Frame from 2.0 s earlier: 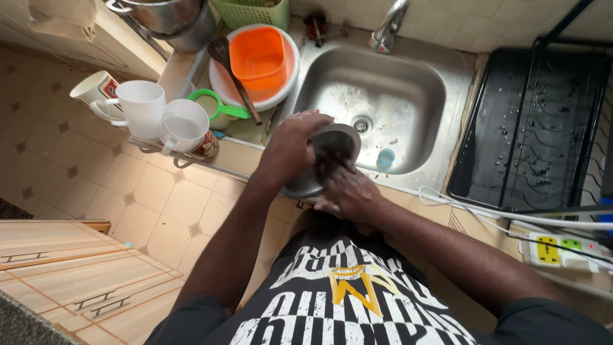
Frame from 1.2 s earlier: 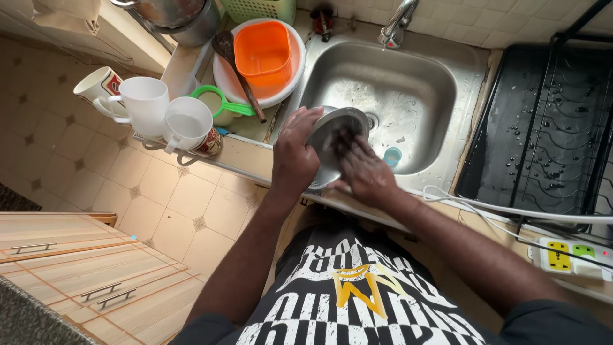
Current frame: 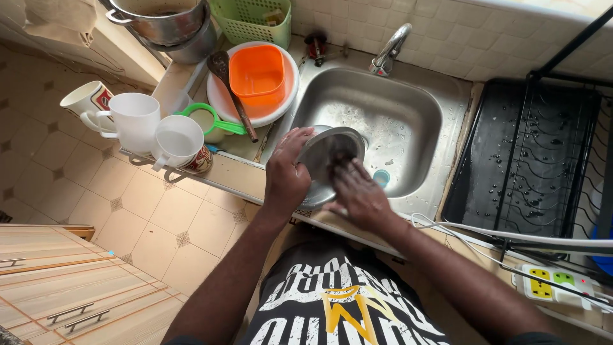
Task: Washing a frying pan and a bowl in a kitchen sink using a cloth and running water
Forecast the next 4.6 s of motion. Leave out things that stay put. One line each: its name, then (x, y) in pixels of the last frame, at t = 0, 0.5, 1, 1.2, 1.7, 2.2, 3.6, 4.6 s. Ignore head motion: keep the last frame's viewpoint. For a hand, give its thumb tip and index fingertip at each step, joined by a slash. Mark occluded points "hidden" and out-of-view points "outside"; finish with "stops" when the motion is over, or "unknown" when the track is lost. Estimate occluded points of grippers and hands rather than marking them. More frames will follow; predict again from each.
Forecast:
round steel bowl: (328, 163) (333, 169) (344, 162) (343, 161) (341, 165) (343, 166) (339, 163) (338, 169)
dark scrubbing cloth: (339, 160) (337, 167) (336, 174) (335, 176) hidden hidden hidden (336, 178)
left hand: (292, 167)/(315, 136) (305, 156)/(328, 138) (307, 164)/(330, 136) (305, 164)/(329, 137) (305, 174)/(327, 144) (306, 185)/(322, 156) (299, 174)/(317, 145) (312, 151)/(349, 134)
right hand: (319, 207)/(330, 177) (297, 224)/(304, 197) (309, 222)/(311, 198) (318, 213)/(325, 187) (315, 213)/(299, 196) (313, 227)/(306, 201) (303, 222)/(297, 188) (325, 226)/(332, 195)

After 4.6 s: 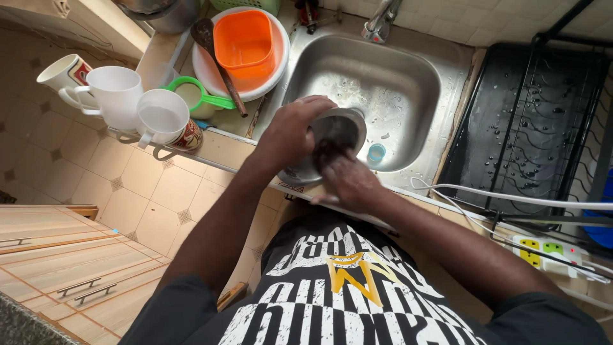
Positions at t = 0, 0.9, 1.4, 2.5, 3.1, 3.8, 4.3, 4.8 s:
round steel bowl: (328, 143) (326, 138) (324, 151) (303, 156) (299, 155) (301, 150) (296, 158) (303, 145)
dark scrubbing cloth: (328, 153) (342, 137) (315, 171) hidden (296, 165) (293, 168) (291, 171) (304, 153)
left hand: (300, 125)/(338, 105) (292, 136)/(317, 103) (300, 133)/(336, 118) (266, 170)/(283, 144) (261, 156)/(286, 133) (259, 158)/(282, 129) (282, 138)/(304, 123) (269, 144)/(297, 111)
right hand: (317, 202)/(324, 171) (326, 173)/(331, 147) (297, 219)/(306, 178) (270, 220)/(273, 181) (270, 220)/(287, 172) (264, 219)/(263, 179) (275, 221)/(283, 181) (263, 208)/(267, 174)

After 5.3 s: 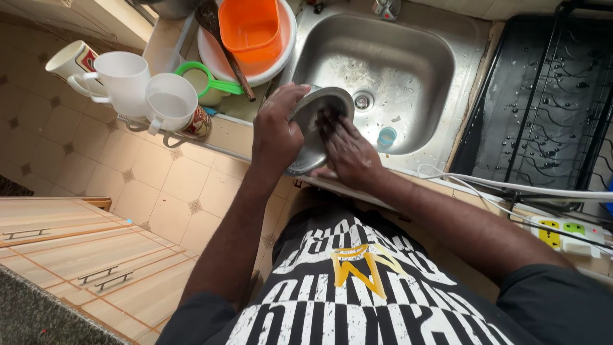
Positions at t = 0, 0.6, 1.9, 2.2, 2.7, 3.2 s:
round steel bowl: (317, 128) (308, 140) (312, 139) (315, 136) (317, 137) (296, 143)
dark scrubbing cloth: (329, 119) (303, 156) hidden (321, 151) hidden hidden
left hand: (283, 125)/(311, 92) (281, 127)/(311, 105) (276, 138)/(301, 111) (281, 129)/(305, 110) (281, 132)/(306, 111) (256, 154)/(264, 122)
right hand: (309, 173)/(324, 134) (289, 199)/(292, 162) (287, 200)/(286, 169) (304, 194)/(313, 153) (279, 200)/(273, 167) (316, 191)/(308, 168)

